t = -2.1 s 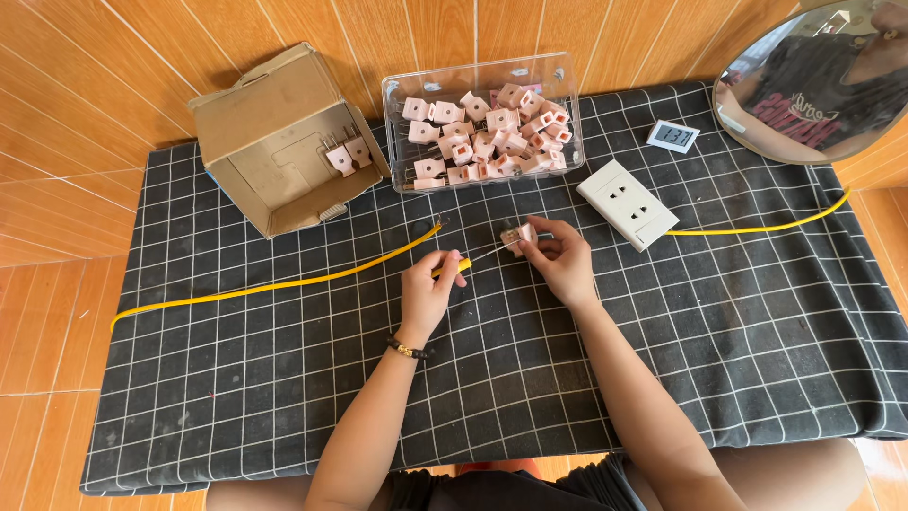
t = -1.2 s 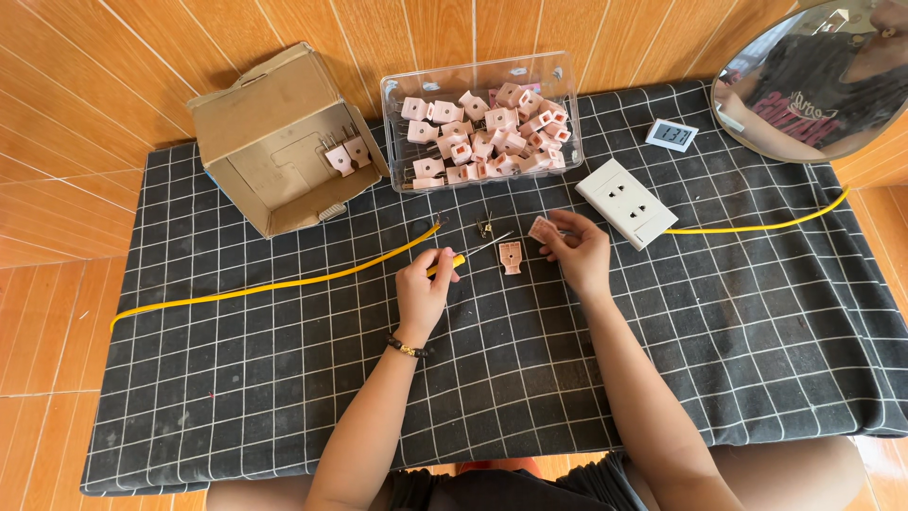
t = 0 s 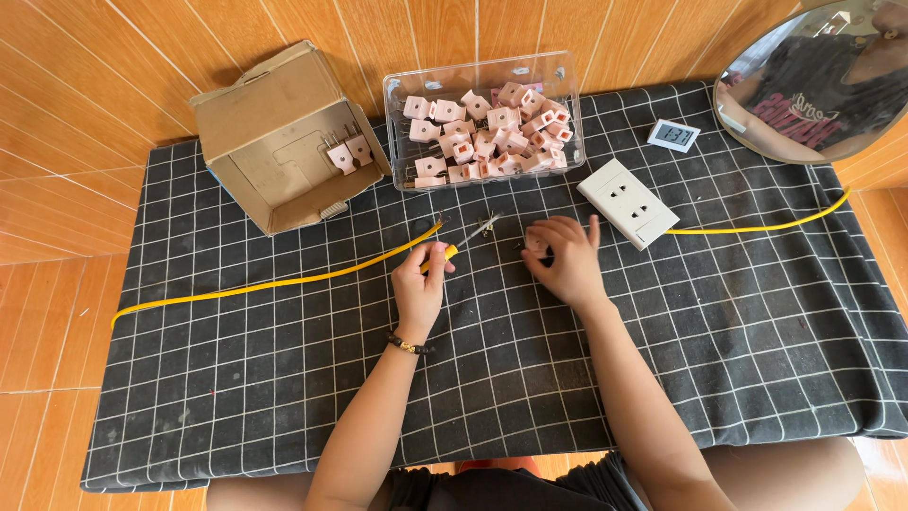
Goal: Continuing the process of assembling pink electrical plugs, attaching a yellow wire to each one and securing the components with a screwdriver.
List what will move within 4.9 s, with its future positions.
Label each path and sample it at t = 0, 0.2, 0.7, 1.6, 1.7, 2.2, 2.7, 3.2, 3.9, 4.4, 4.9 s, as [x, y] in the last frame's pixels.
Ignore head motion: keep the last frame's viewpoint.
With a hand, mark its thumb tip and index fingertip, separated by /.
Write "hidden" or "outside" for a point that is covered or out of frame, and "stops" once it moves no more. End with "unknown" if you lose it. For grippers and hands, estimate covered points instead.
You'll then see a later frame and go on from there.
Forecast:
pink plug shell half: [536, 247] [550, 241] [587, 227] stops
metal plug prong: [488, 226] [488, 226] [495, 231] [507, 241] [508, 242] [532, 234] [531, 234] [518, 220] [525, 223] [528, 220] [530, 227]
left hand: [440, 246]/[449, 248] [439, 244]/[437, 233] [452, 248]/[450, 238] [455, 248]/[454, 240] [454, 248]/[455, 240] [454, 248]/[453, 240] [455, 249]/[456, 241] [456, 248]/[457, 241] [459, 249]/[458, 242] [468, 256]/[463, 245] [467, 256]/[463, 246]
right hand: [524, 253]/[528, 233] [556, 244]/[551, 222] [484, 248]/[478, 220] [508, 252]/[500, 243] [515, 247]/[516, 227] [538, 226]/[546, 212] [533, 238]/[528, 225] [535, 219]/[528, 212] [535, 223]/[528, 209] [540, 222]/[533, 212] [544, 222]/[537, 216]

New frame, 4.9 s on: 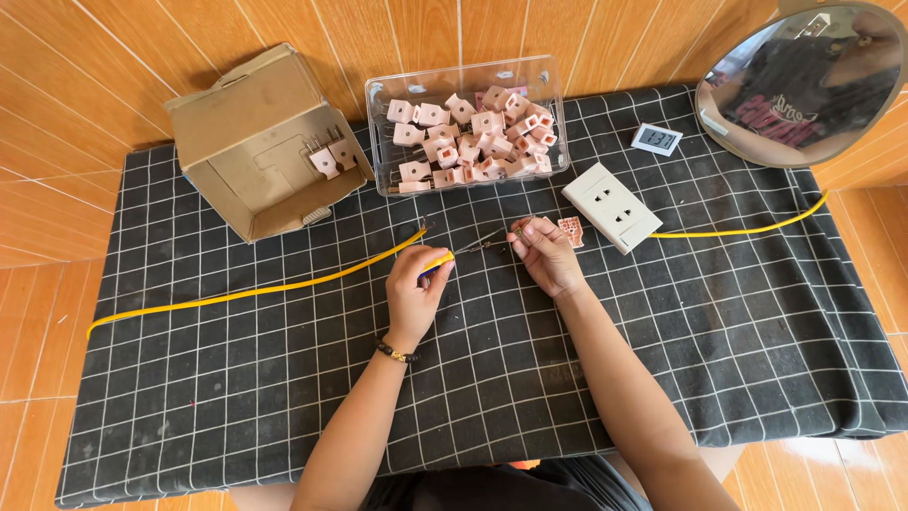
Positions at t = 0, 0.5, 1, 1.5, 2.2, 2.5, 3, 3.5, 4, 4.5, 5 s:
left hand: [451, 263]/[446, 253] [452, 265]/[454, 259] [449, 262]/[454, 261] [456, 264]/[458, 258] [439, 257]/[451, 265] [437, 257]/[448, 260] [443, 259]/[454, 267] [458, 268]/[453, 254] [455, 264]/[455, 256] [434, 254]/[446, 262] [435, 256]/[447, 260]
right hand: [528, 226]/[522, 220] [522, 229]/[515, 217] [520, 229]/[512, 221] [519, 229]/[515, 222] [514, 231]/[510, 226] [514, 231]/[510, 227] [515, 230]/[511, 225] [521, 224]/[515, 218] [517, 227]/[513, 222] [509, 233]/[511, 223] [491, 254]/[491, 247]

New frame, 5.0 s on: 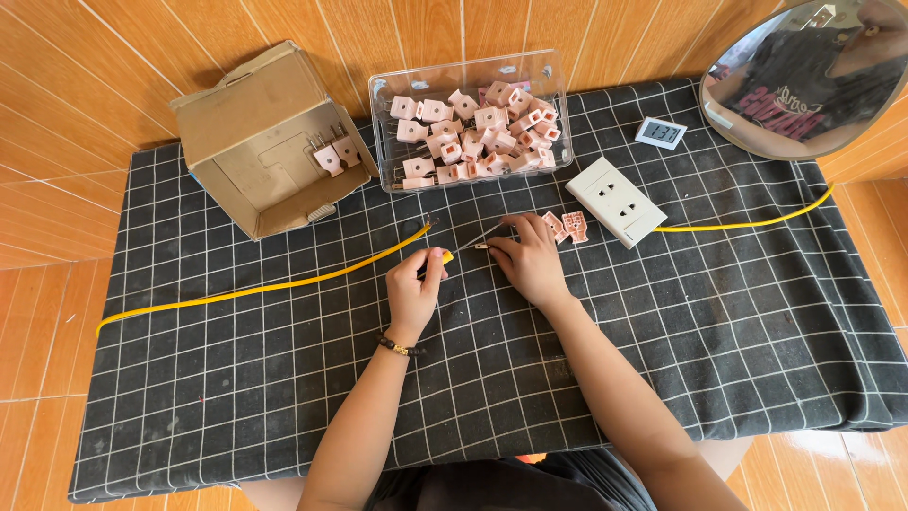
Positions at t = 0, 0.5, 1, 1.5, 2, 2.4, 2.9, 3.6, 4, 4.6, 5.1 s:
yellow-handled screwdriver: [450, 255] [451, 255] [452, 252] [455, 252] [454, 259] [454, 260] [459, 255] [459, 256] [459, 256] [457, 254] [431, 241]
metal plug prong: [485, 247] [516, 219] [519, 224] [510, 230] [509, 229] stops
left hand: [437, 251]/[449, 255] [437, 253]/[447, 254] [452, 258]/[448, 245] [453, 260]/[451, 248] [444, 254]/[450, 254] [438, 253]/[446, 257] [457, 258]/[454, 243] [458, 257]/[457, 245] [455, 255]/[457, 256] [456, 261]/[453, 248] [427, 250]/[427, 237]
right hand: [493, 248]/[493, 242] [526, 218]/[518, 204] [530, 216]/[523, 211] [521, 221]/[514, 217] [510, 228]/[505, 225] [509, 228]/[505, 225] [516, 222]/[511, 218] [516, 221]/[512, 218] [512, 225]/[507, 221] [519, 219]/[515, 214] [512, 223]/[507, 217]

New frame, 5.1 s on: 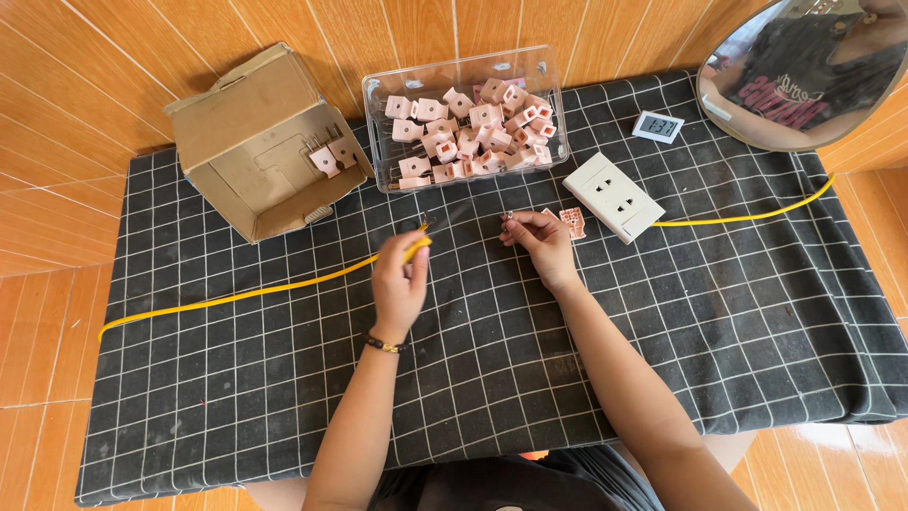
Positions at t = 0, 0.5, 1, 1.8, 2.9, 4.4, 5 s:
yellow-handled screwdriver: [427, 240] [404, 256] [394, 265] [463, 280] [461, 285] [440, 261] [440, 256]
yellow wire with stripped end: [267, 290] [265, 294] [267, 304] [295, 311] [298, 309] stops
metal plug prong: [506, 219] [506, 219] [507, 224] [496, 246] [493, 250] [499, 236] [499, 235]
left hand: [423, 249]/[423, 236] [403, 253]/[407, 241] [412, 264]/[411, 249] [458, 283]/[465, 274] [456, 289]/[463, 281] [433, 265]/[438, 259] [434, 261]/[440, 253]
right hand: [508, 220]/[504, 214] [509, 223]/[508, 217] [511, 225]/[510, 219] [501, 241]/[496, 237] [494, 248]/[490, 241] [505, 228]/[499, 222] [500, 231]/[499, 225]

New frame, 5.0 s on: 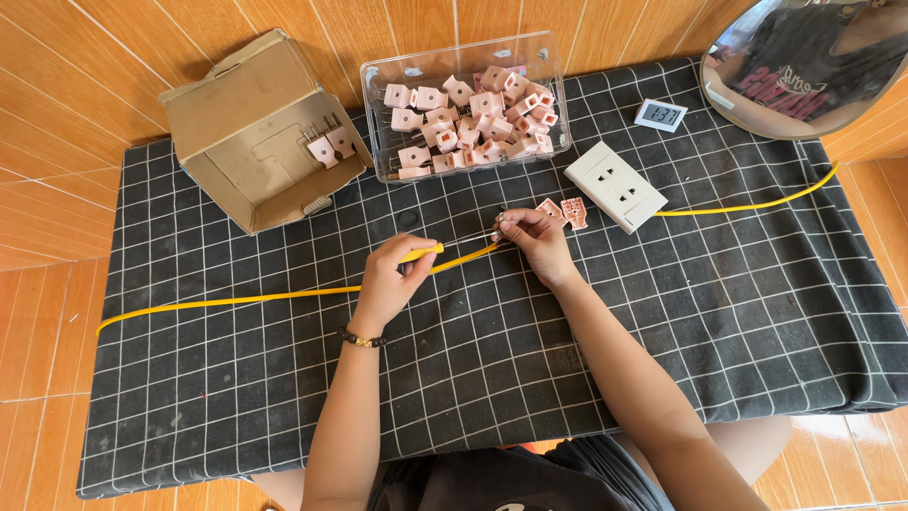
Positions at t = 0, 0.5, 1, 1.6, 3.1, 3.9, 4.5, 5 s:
yellow-handled screwdriver: [440, 247] [443, 253] [448, 250] [437, 244] [454, 265] stops
metal plug prong: hidden hidden hidden hidden [518, 220] [509, 216] [502, 221] [499, 222]
metal plug prong: [499, 226] [500, 226] [500, 225] [501, 223] [497, 214] [496, 207] stops
left hand: [434, 252]/[440, 244] [434, 252]/[435, 242] [439, 254]/[449, 240] [426, 249]/[441, 237] [449, 270]/[455, 260] stops
right hand: [501, 222]/[499, 216] [498, 223]/[497, 217] [500, 220]/[499, 214] [499, 218]/[498, 213] [519, 214]/[519, 212] [519, 208]/[516, 206] [507, 216]/[509, 211] [498, 227]/[505, 220]

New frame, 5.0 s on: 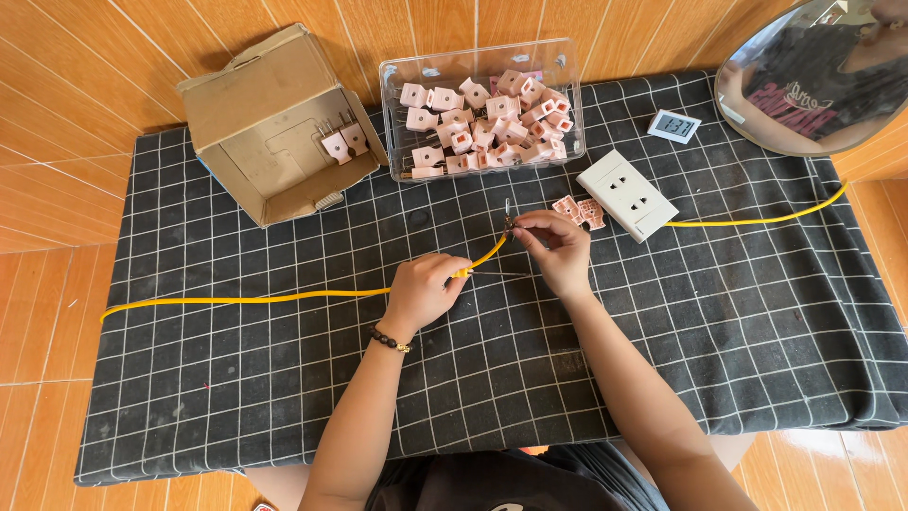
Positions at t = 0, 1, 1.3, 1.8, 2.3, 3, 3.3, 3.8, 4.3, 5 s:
yellow-handled screwdriver: [468, 271] [469, 275] [466, 274] [461, 267] [454, 254] [451, 253] [449, 254] [451, 250] [451, 254] [457, 248]
metal plug prong: [508, 212] [508, 214] [510, 213] [508, 218] [509, 222] stops
left hand: [462, 275]/[469, 265] [462, 280]/[470, 270] [461, 278]/[469, 268] [455, 273]/[463, 262] [451, 259]/[461, 240] [444, 254]/[444, 249] [442, 253]/[443, 253] [447, 253]/[449, 244] [440, 247]/[443, 243] [446, 257]/[462, 253]
right hand: [512, 231]/[519, 224] [511, 237]/[509, 241] [515, 226]/[520, 229] [515, 226]/[519, 228] [521, 220]/[522, 220] [512, 227]/[512, 224] [508, 230]/[508, 228] [507, 233]/[507, 229] [506, 231]/[506, 228] [514, 224]/[513, 223]

